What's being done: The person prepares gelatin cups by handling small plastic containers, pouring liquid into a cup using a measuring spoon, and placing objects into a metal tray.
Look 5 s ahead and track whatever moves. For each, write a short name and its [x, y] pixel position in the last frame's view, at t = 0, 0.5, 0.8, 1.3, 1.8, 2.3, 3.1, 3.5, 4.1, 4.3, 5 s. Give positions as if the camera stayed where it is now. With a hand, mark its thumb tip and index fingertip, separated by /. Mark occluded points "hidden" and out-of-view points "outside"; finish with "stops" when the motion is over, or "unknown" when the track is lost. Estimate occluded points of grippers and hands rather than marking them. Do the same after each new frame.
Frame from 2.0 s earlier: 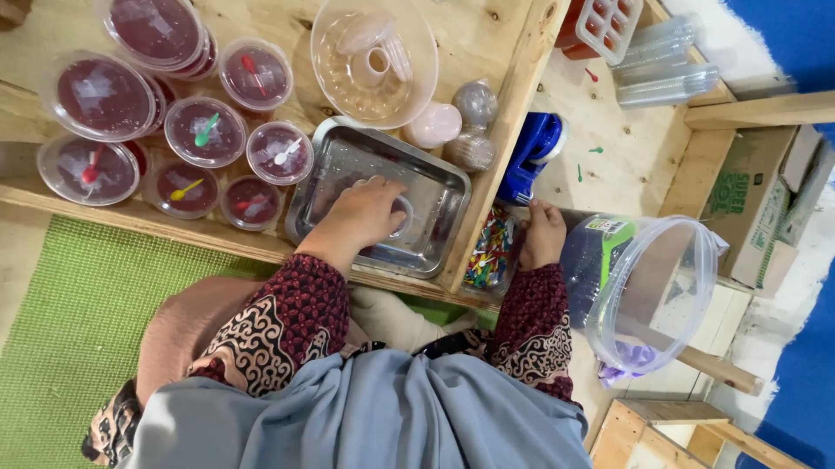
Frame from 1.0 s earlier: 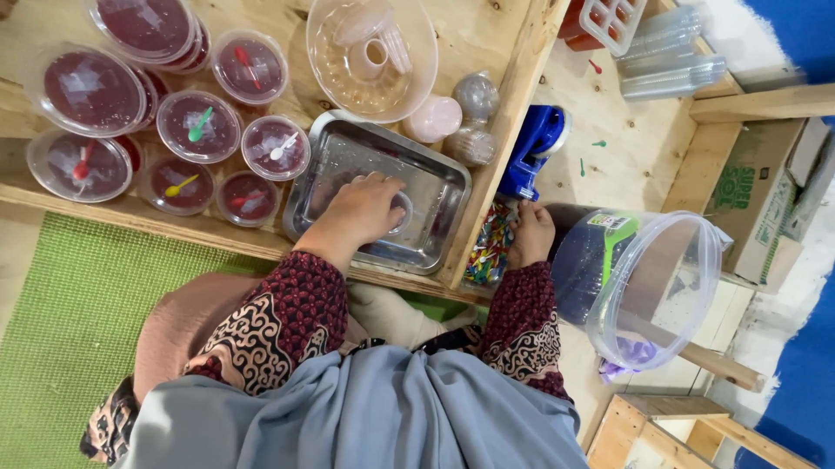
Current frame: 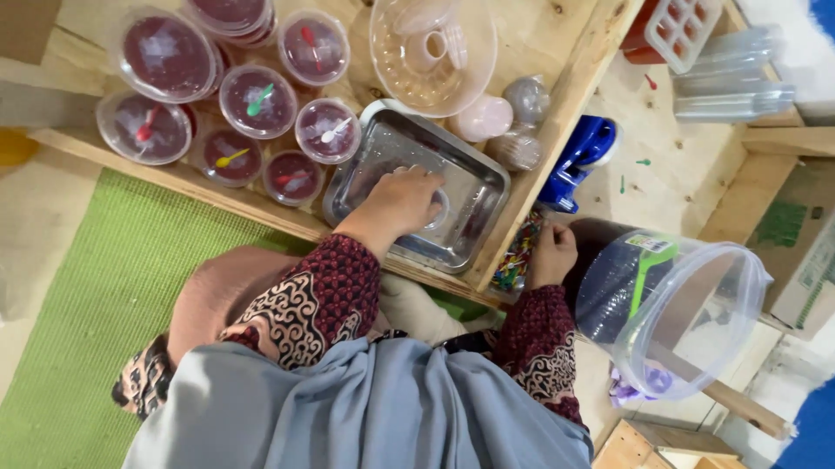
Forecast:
left hand: [433, 206]/[437, 186] [424, 200]/[430, 182] [420, 203]/[424, 178] [417, 208]/[425, 177] [418, 209]/[427, 179] [426, 210]/[429, 176] stops
right hand: [548, 224]/[547, 225] [492, 221]/[490, 219] [452, 215]/[452, 214] [436, 214]/[438, 210] [436, 210]/[438, 207] stops

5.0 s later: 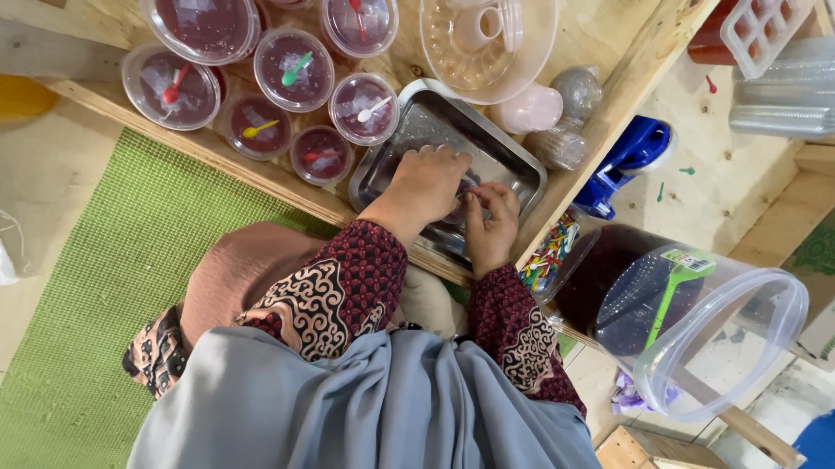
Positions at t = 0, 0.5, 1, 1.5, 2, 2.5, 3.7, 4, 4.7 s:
small lidded cup of red gelatin: [465, 191] [464, 191] [463, 189] [468, 190] [466, 189] [466, 190] [478, 208] [481, 221] [481, 221]
tiny green plastic spoon: [465, 191] [464, 195] [463, 193] hidden hidden hidden [483, 205] [485, 217] [485, 217]
left hand: [452, 198]/[461, 159] [452, 199]/[460, 160] [451, 199]/[459, 162] [453, 195]/[462, 161] [454, 193]/[459, 158] [460, 198]/[460, 162] [481, 209]/[472, 199] [464, 275]/[452, 258] [448, 317]/[445, 297]
right hand: [469, 194]/[469, 191] [470, 196]/[468, 196] [464, 193]/[470, 193] [465, 200]/[459, 184] [470, 205]/[461, 180] [477, 209]/[465, 188] [477, 306]/[503, 284] [475, 305]/[496, 282] [473, 284]/[479, 267]

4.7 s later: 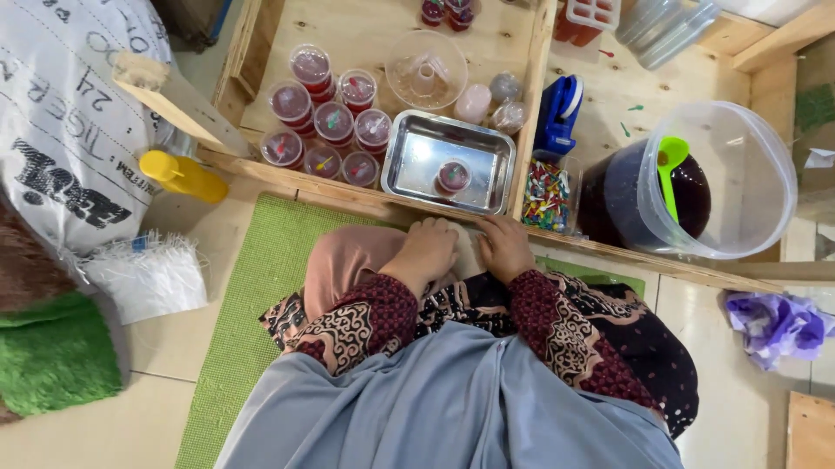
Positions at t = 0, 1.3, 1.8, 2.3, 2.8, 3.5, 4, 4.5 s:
small lidded cup of red gelatin: [451, 179] [451, 172] [440, 177] [379, 153] [307, 156] [296, 158] [320, 143] [320, 143]
tiny green plastic spoon: [453, 175] [449, 170] [407, 166] [359, 162] [305, 158] [296, 161] [318, 141] [318, 141]
left hand: [457, 250]/[452, 242] [460, 219]/[453, 204] [449, 207]/[452, 197] [395, 169]/[378, 152] [292, 186]/[279, 180] [289, 182]/[282, 174] [308, 177]/[294, 166] [435, 223]/[437, 202]
right hand: [479, 236]/[475, 219] [456, 175]/[453, 164] [463, 194]/[450, 167] [389, 170]/[387, 139] [325, 175]/[303, 145] [323, 172]/[293, 151] [383, 210]/[377, 185] [456, 236]/[465, 213]

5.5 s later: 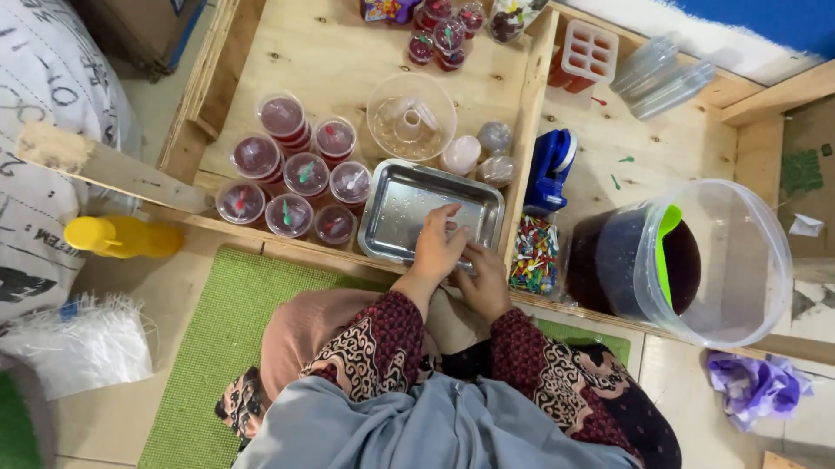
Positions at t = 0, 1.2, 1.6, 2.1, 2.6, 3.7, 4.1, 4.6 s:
small clear open plastic cup: hidden [474, 201] [476, 255] [461, 264] [479, 288] [460, 336] stops
lime green measuring spoon: [664, 245] [664, 245] [664, 245] [664, 245] [664, 245] [672, 223] [632, 279] [638, 262]
left hand: [466, 229]/[457, 207] [471, 234]/[450, 189] [481, 272]/[477, 234] [466, 276]/[450, 239] [487, 310]/[476, 255] [459, 369]/[466, 308] stops
right hand: [456, 266]/[458, 246] [476, 212]/[492, 193] [493, 265]/[500, 249] [473, 279]/[477, 262] [579, 302]/[584, 286] [683, 248]/[678, 255] [653, 262]/[647, 266] [669, 234]/[664, 237]

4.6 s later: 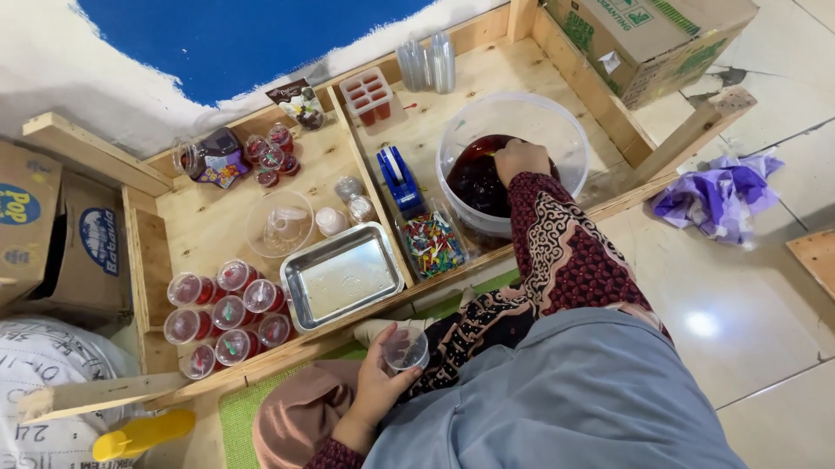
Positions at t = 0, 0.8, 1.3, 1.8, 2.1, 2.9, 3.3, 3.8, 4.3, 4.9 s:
small clear open plastic cup: [404, 349] [407, 348] [409, 346] [409, 348] [411, 345] [435, 338] [445, 329] [481, 221] [512, 173] [511, 165]
lime green measuring spoon: [502, 193] [485, 171] [486, 169] [486, 167] [508, 143] [527, 181] [533, 166] [567, 151] [590, 146] [580, 141]
left hand: [419, 374]/[396, 326] [422, 374]/[398, 324] [420, 373]/[399, 323] [421, 374]/[401, 325] [422, 370]/[403, 322] [444, 363]/[427, 311] [454, 356]/[435, 304] [503, 247]/[468, 191] [527, 194]/[501, 143] [531, 174]/[498, 142]
right hand: [507, 157]/[513, 160] [501, 174]/[498, 174] [523, 185]/[530, 190] [516, 184]/[513, 176] [535, 183]/[535, 175] [531, 182]/[536, 177] [550, 167]/[560, 163] [587, 157]/[598, 157] [596, 175]/[610, 177] [587, 181]/[600, 182]

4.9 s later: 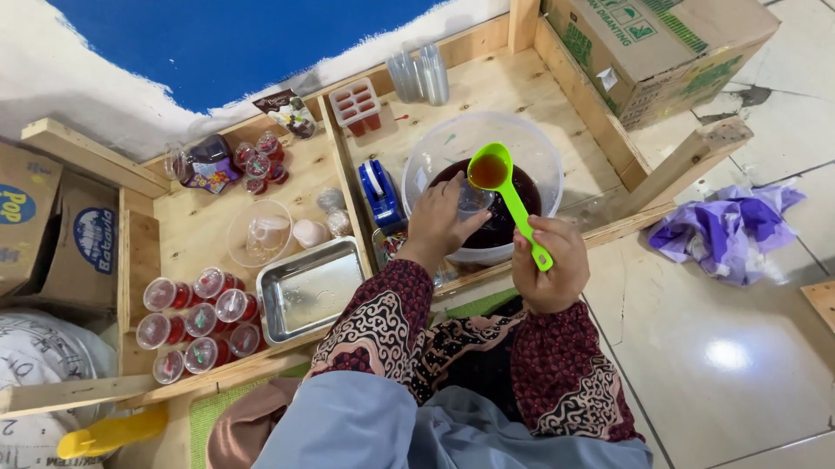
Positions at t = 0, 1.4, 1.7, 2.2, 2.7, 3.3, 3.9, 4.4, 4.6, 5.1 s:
lime green measuring spoon: [506, 193] [513, 186] [499, 204] [498, 208] [504, 202] [508, 189] [504, 200] [507, 196] [509, 195] [515, 185]
right hand: [515, 235]/[531, 236] [532, 202]/[532, 204] [509, 202]/[509, 200] [505, 203]/[511, 202] [516, 199]/[523, 198] [525, 196]/[532, 196] [516, 196]/[522, 197] [519, 195]/[525, 194] [524, 194]/[531, 194] [531, 193]/[539, 197]

